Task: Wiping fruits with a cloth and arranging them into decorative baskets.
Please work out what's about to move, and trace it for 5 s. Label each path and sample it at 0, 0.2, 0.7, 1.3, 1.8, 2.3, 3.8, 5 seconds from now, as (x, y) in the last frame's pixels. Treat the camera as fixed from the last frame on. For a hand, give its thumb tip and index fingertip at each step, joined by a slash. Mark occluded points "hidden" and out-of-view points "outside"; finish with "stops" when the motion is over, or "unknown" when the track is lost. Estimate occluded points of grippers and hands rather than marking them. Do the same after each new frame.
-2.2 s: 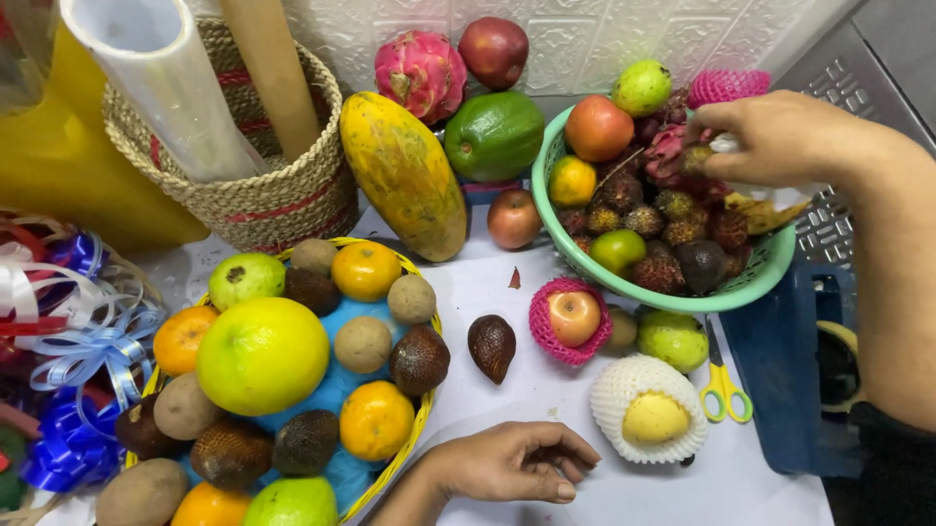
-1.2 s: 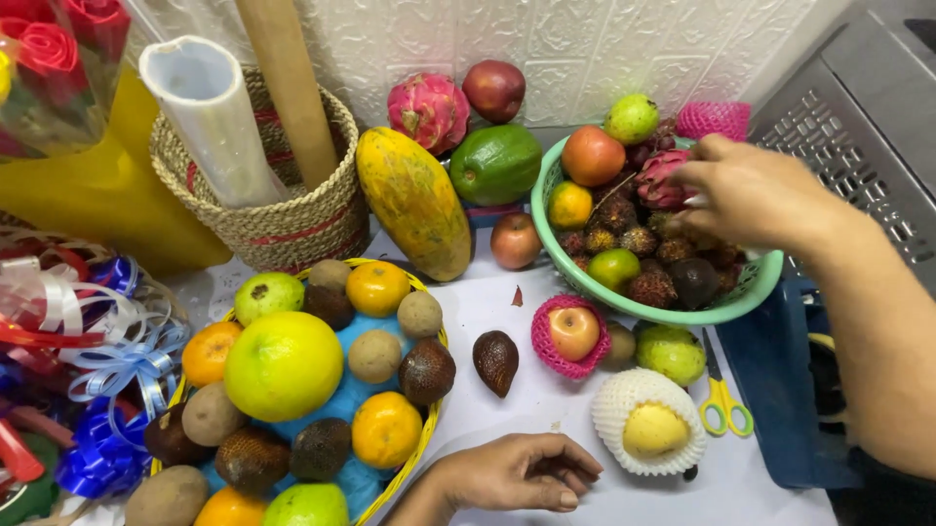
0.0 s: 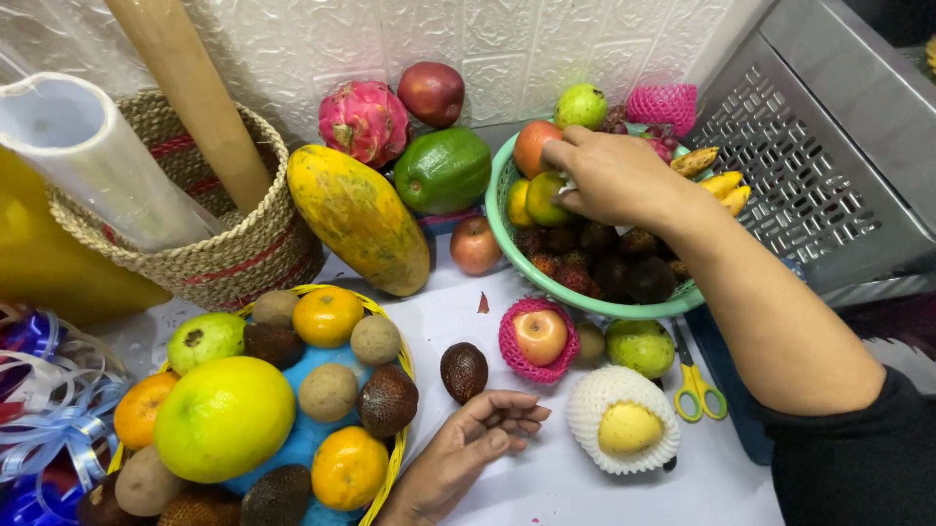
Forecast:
white wiping tissue: (588, 225) (576, 221) (590, 262) (622, 246) (652, 231) (686, 270) (677, 268) hidden
small green citrus: (550, 197) (532, 238) stops
dark round passion fruit: (572, 209) (572, 209) (572, 209) (572, 209) (589, 213) (539, 192) stops
right hand: (560, 203)/(555, 172) (573, 236)/(561, 218) (578, 284)/(565, 260) (601, 301)/(624, 231) (568, 209)/(590, 186) (629, 256)/(588, 245) (610, 254)/(604, 252) (599, 293)/(595, 271)

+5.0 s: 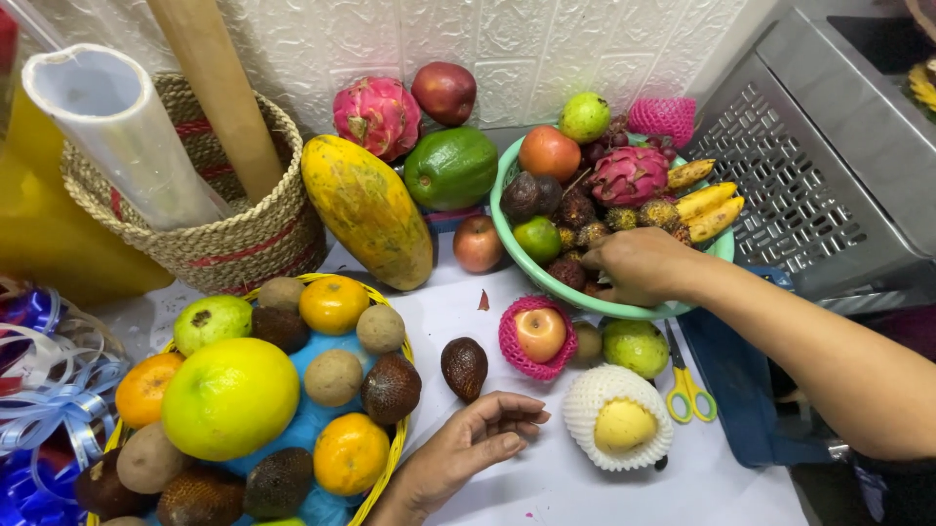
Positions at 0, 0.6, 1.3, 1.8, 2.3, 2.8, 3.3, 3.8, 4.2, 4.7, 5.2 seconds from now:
white wiping tissue: hidden (689, 227) (709, 257) (712, 316) (718, 244) (718, 213) (751, 230) (789, 249) (806, 205) (755, 205) (690, 241)
dark pink dragon fruit: (629, 175) (629, 175) (629, 175) (629, 175) (629, 175) (629, 175) (623, 178) (687, 220) (727, 149) (679, 158) (620, 193)
smooth dark purple fruit: (648, 285) (648, 285) (648, 285) (640, 282) (630, 225) (568, 270) stops
red rambutan: hidden (605, 205) (575, 226) stops
right hand: (598, 296)/(594, 274) (619, 208)/(628, 210) (625, 227)/(646, 232) (631, 299)/(670, 277) (639, 216)/(658, 219) (647, 170)/(661, 136) (614, 204)/(623, 143) (708, 232)/(679, 187) (745, 147)/(741, 115) (674, 162)/(684, 127) (611, 217)/(630, 157)

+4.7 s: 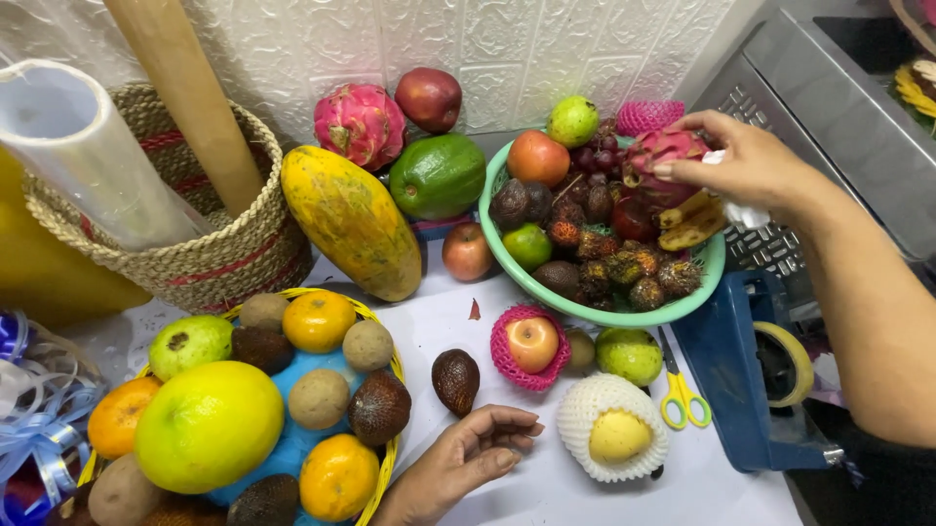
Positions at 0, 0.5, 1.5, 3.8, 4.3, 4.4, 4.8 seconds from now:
white wiping tissue: (743, 210) (679, 246) (553, 436) hidden hidden hidden hidden
dark pink dragon fruit: (665, 165) (609, 198) stops
left hand: (514, 457)/(533, 423) (517, 458)/(534, 422) (530, 459)/(537, 433) (532, 444)/(540, 423) (527, 444)/(539, 424) (527, 446)/(540, 425) (525, 453)/(537, 432)
right hand: (661, 168)/(670, 132) (599, 223)/(618, 161) (519, 438)/(504, 408) unknown

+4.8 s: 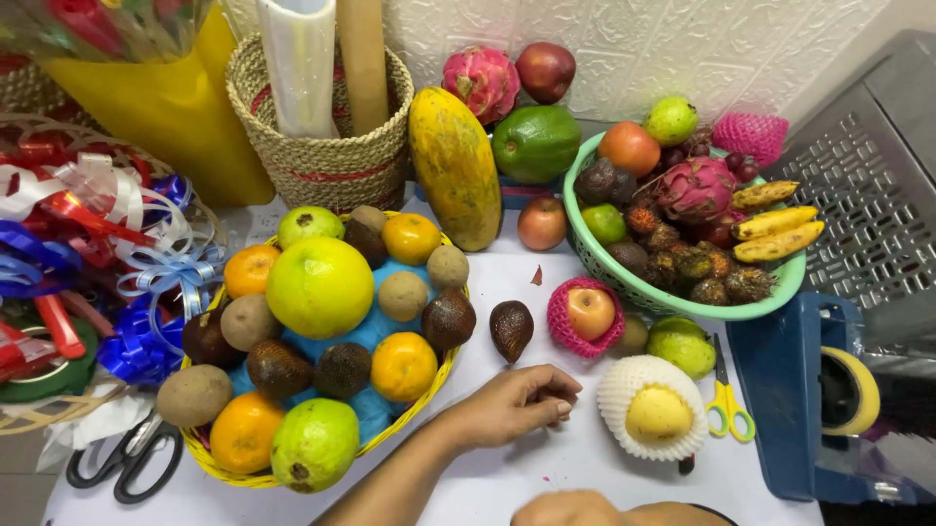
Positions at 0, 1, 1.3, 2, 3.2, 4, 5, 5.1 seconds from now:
white wiping tissue: hidden hidden hidden hidden (494, 287) hidden (386, 239) (386, 238)
right hand: outside (401, 297)/(417, 272) (402, 301)/(410, 281) (402, 303)/(396, 275) (450, 294)/(435, 261) (403, 253)/(360, 225) (292, 211)/(296, 204) (290, 224)/(290, 219)

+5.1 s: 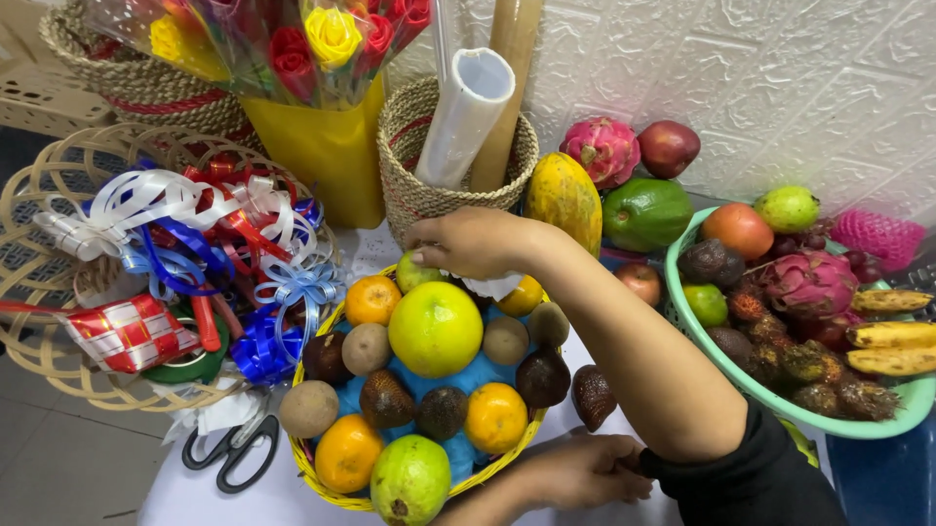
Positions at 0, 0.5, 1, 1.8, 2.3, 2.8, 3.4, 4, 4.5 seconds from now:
white wiping tissue: (493, 285) (495, 290) (587, 322) hidden hidden hidden hidden hidden hidden
right hand: (413, 260)/(407, 253) (423, 266)/(413, 245) (518, 282)/(497, 255) (522, 366)/(506, 327) (478, 294)/(460, 261) (514, 397)/(521, 378) (505, 350)/(524, 322) (498, 354)/(513, 317) (500, 384)/(483, 344)

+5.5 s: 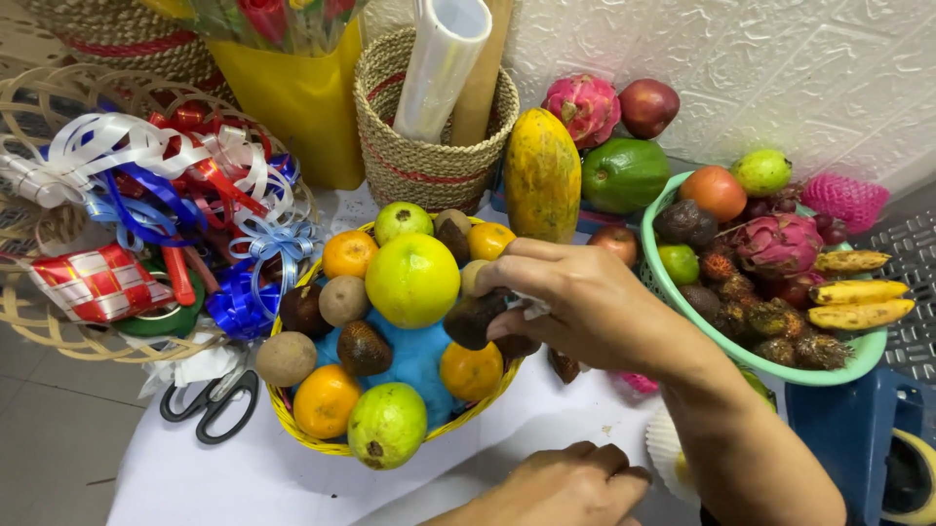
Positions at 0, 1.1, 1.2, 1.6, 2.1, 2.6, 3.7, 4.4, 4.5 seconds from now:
white wiping tissue: (532, 307) (504, 314) (505, 310) (506, 310) (499, 322) (492, 332) (546, 248) (478, 242) (478, 242)
left hand: outside/(627, 485) (520, 414)/(488, 371) (522, 413)/(491, 369) (514, 417)/(486, 345) (486, 393)/(483, 350) (481, 392)/(471, 352) (390, 378)/(368, 321) (369, 368)/(358, 319) (373, 364)/(360, 317)
right hand: (491, 326)/(478, 291) (482, 332)/(469, 294) (482, 328)/(472, 295) (487, 328)/(471, 292) (477, 332)/(473, 297) (471, 337)/(470, 308) (511, 249)/(506, 229) (466, 253)/(445, 232) (470, 251)/(448, 236)

